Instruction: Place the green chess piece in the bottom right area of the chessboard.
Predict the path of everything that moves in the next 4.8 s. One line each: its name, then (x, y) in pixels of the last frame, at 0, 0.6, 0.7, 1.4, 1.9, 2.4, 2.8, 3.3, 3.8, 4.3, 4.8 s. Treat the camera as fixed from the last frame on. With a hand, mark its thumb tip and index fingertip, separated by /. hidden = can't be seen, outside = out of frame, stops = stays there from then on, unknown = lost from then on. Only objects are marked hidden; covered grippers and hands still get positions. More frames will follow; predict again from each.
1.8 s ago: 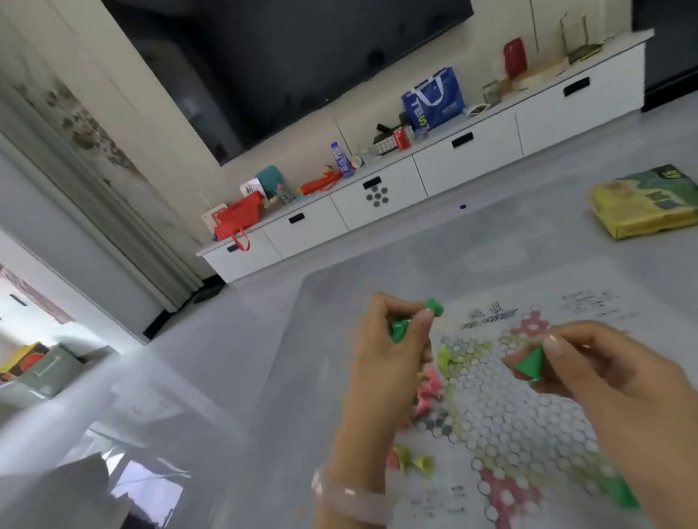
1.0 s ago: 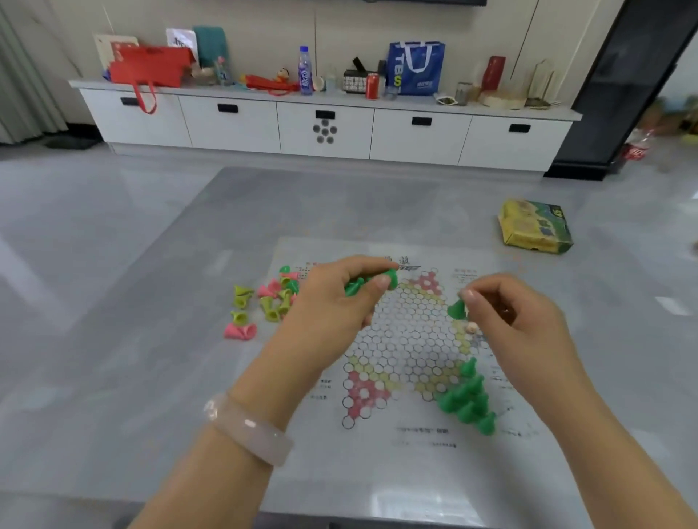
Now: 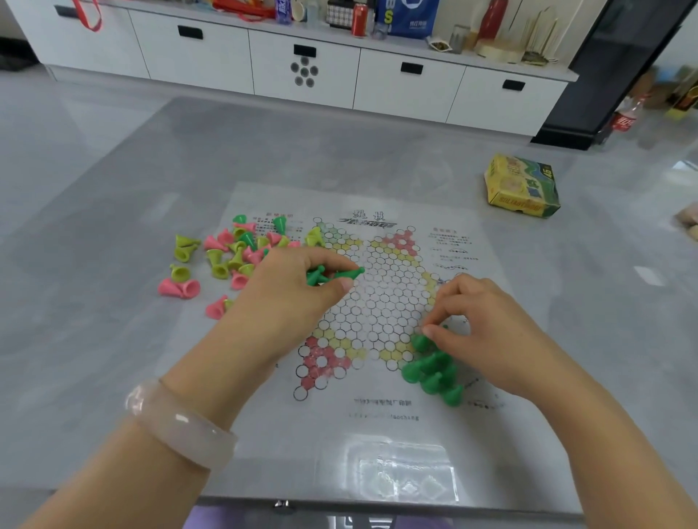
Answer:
green cone chess piece: (350, 274) (350, 274) (351, 275) (385, 295) (406, 349) stops
green cone chess piece: (316, 277) (316, 277) (316, 277) (341, 289) (328, 287) (325, 288) (325, 287) (325, 283) (350, 278) (365, 291) (386, 352)
green cone chess piece: hidden hidden hidden hidden hidden hidden hidden hidden (345, 296) (357, 309) (367, 304)
left hand: (358, 272)/(370, 264) (353, 271)/(368, 263) (352, 271)/(368, 259) (382, 291)/(378, 288) (337, 273)/(352, 259) (327, 276)/(347, 260) (326, 273)/(345, 258) (326, 264)/(345, 256) (347, 267)/(368, 262) (367, 274)/(387, 273) (321, 274)/(339, 245)
right hand: (417, 326)/(419, 331) (418, 326)/(417, 332) (423, 317)/(413, 319) (395, 284)/(387, 285) (402, 337)/(404, 339) (403, 338)/(400, 338) (404, 334)/(402, 337) (419, 325)/(417, 330) (403, 285)/(398, 283) (372, 272)/(360, 275) (375, 337)/(374, 337)

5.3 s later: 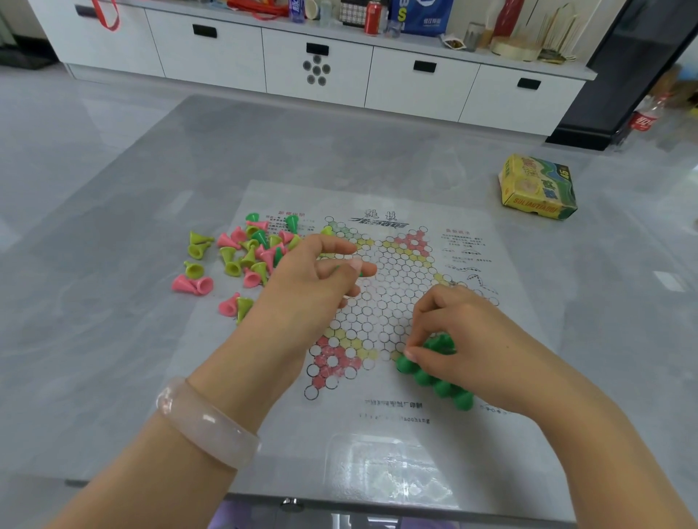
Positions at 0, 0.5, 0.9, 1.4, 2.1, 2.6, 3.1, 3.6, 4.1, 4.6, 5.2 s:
green cone chess piece: (390, 300) (403, 294) (401, 288) (414, 255) (430, 247) (434, 240) (444, 241) (483, 264) (448, 319) (448, 321) hidden
green cone chess piece: (261, 238) (261, 238) (261, 238) (261, 238) hidden hidden hidden (315, 149) (342, 236) (335, 268) (392, 284)
green cone chess piece: (253, 217) (253, 217) (253, 217) (253, 217) (253, 217) hidden hidden hidden hidden (318, 286) (373, 312)
green cone chess piece: (292, 222) (292, 222) (292, 222) (292, 222) (292, 222) (292, 222) (304, 202) (318, 176) hidden hidden hidden
left hand: (358, 259)/(364, 242) (400, 298)/(395, 253) (402, 289)/(401, 244) (262, 218)/(274, 217) (258, 193)/(249, 191) (271, 206)/(263, 208) (309, 218)/(294, 214) (331, 153)/(323, 154) (316, 215)/(347, 225) (324, 258)/(347, 261) (376, 273)/(385, 292)
right hand: (396, 347)/(399, 352) (408, 280)/(390, 284) (402, 280)/(392, 286) (427, 241)/(418, 242) (440, 235)/(430, 241) (440, 230)/(433, 236) (449, 230)/(440, 237) (489, 254)/(478, 259) (447, 301)/(443, 306) (450, 305)/(445, 312) (403, 272)/(386, 275)

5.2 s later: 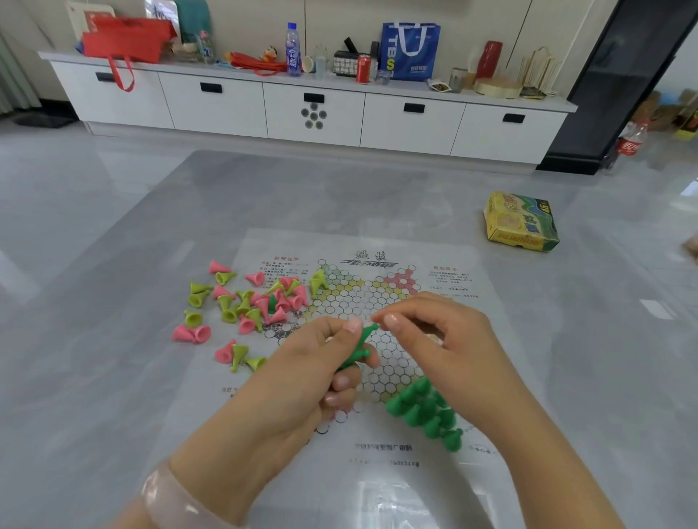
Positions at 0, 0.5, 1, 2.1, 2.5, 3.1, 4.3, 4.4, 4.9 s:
green cone chess piece: (368, 333) (367, 334) (418, 339) (422, 367) stops
green cone chess piece: (358, 356) (362, 354) (362, 342) (360, 338) (370, 336) (378, 334) (404, 375) stops
green cone chess piece: hidden hidden (334, 333) (331, 329) (340, 341) (355, 359) (335, 350) (335, 350) (372, 334)
left hand: (358, 319)/(367, 337) (364, 321)/(375, 335) (354, 340)/(365, 325) (351, 329)/(363, 321) (364, 325)/(376, 332) (370, 330)/(378, 337) (343, 334)/(365, 319) (341, 332)/(364, 319) (377, 343)/(357, 300)
right hand: (381, 319)/(365, 322) (374, 322)/(362, 324) (422, 326)/(417, 331) (424, 336)/(419, 344) (378, 327)/(366, 329) (383, 318)/(379, 324) (396, 353)/(404, 359) (396, 353)/(403, 360) (416, 304)/(395, 310)

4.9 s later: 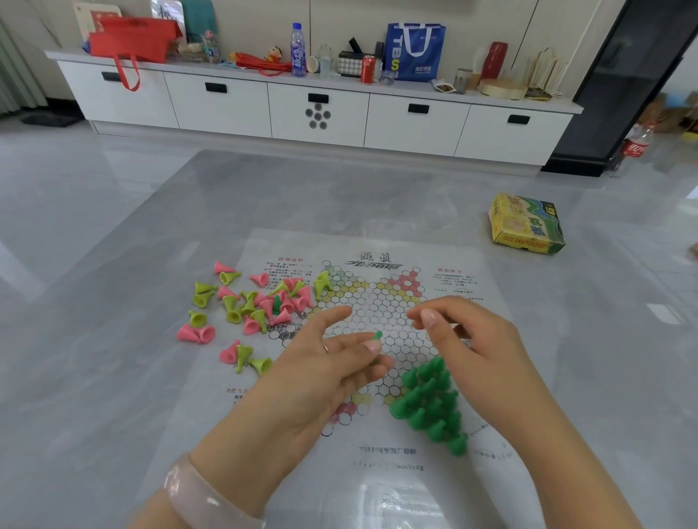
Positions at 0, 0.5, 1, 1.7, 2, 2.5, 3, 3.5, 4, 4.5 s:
green cone chess piece: (377, 337) (379, 345) (389, 332) (397, 337) (393, 384) (395, 387) (395, 389) (395, 389) (395, 389) hidden
green cone chess piece: (276, 305) (276, 305) (283, 306) (291, 306) (299, 298) (311, 308) (341, 332) (359, 356) (371, 363) (378, 392)
left hand: (382, 346)/(362, 303) (390, 357)/(361, 287) (336, 310)/(349, 287) (285, 277)/(295, 270) (315, 289)/(319, 274) (339, 304)/(333, 278) (355, 340)/(364, 289) (366, 360)/(385, 301) (267, 321)/(270, 288) (246, 327)/(261, 320)
right hand: (422, 308)/(401, 314) (390, 333)/(373, 341) (400, 316)/(388, 321) (404, 324)/(396, 334) (384, 364)/(390, 370) (388, 373)/(392, 378) (393, 356)/(384, 358) (365, 346)/(360, 348) (375, 349)/(376, 357) (372, 376)/(375, 378)

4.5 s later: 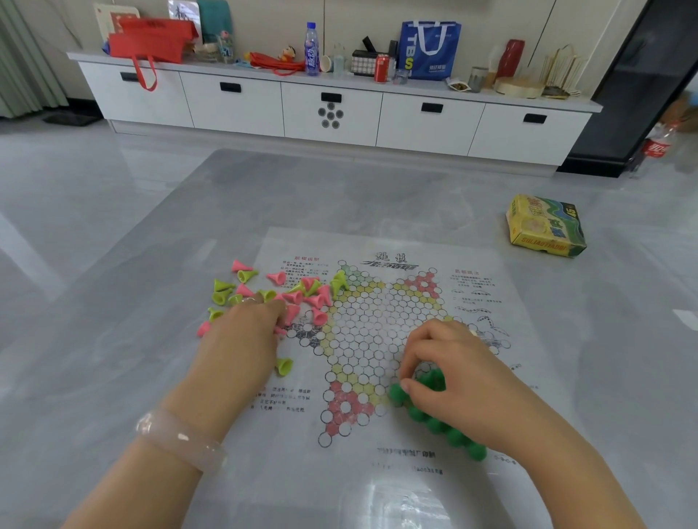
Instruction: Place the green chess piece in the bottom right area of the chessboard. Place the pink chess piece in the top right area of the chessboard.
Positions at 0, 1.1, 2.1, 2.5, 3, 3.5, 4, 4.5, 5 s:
pink cone chess piece: hidden hidden (308, 308) (297, 274) (375, 205) (440, 257) (433, 265) (433, 268) hidden
pink cone chess piece: hidden hidden hidden hidden (292, 294) (299, 281) (298, 285) (297, 292) (329, 285)
pink cone chess piece: hidden hidden hidden hidden (278, 306) (285, 291) (284, 294) (287, 301) (325, 300)
pink cone chess piece: hidden hidden (219, 293) (248, 300) (294, 317) (300, 307) (299, 310) (297, 318) (324, 319)
left hand: (264, 325)/(278, 319) (265, 285)/(280, 296) (225, 268)/(237, 263) (256, 274)/(270, 267) (288, 278)/(306, 267) (298, 266)/(318, 255) (295, 271)/(318, 256) (299, 279)/(316, 266) (331, 292)/(347, 274)
right hand: (391, 377)/(395, 380) (384, 344)/(371, 341) (303, 304)/(300, 300) (293, 280)/(287, 273) (381, 212)/(373, 203) (439, 254)/(437, 253) (430, 263)/(429, 264) (433, 266)/(431, 266) (369, 255)/(352, 251)

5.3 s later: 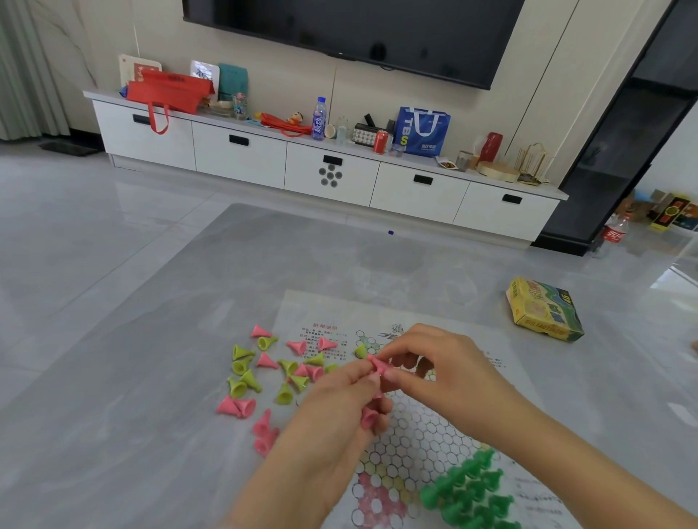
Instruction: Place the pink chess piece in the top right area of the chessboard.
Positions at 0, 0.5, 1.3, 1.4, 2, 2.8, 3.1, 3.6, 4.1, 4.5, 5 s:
pink cone chess piece: (378, 365) (432, 348) (454, 356) (453, 357) hidden hidden (452, 356) (452, 356) (452, 356) hidden hidden
pink cone chess piece: (371, 384) (384, 387) (374, 369) (373, 368) (374, 365) (373, 358) (436, 328) (436, 347) (440, 349) (439, 351) hidden
pink cone chess piece: (370, 417) (371, 409) (374, 397) (372, 395) (376, 391) (375, 393) (357, 367) (354, 365) (354, 365) (370, 369) (387, 370)
left hand: (378, 377)/(398, 363) (380, 379)/(390, 357) (369, 371)/(387, 372) (366, 378)/(384, 370) (374, 374)/(390, 366) (371, 373)/(369, 340) (360, 377)/(371, 360) (355, 372)/(367, 359) (355, 372)/(367, 358) (373, 370)/(389, 351) (390, 369)/(375, 350)
right hand: (376, 367)/(366, 357) (435, 344)/(434, 340) (452, 353)/(452, 353) (452, 353)/(452, 353) (435, 342)/(422, 345) (381, 342)/(376, 349) (439, 317)/(436, 325) (441, 334)/(439, 341) (443, 337)/(443, 346) (422, 335)/(412, 335) (384, 365)/(375, 369)

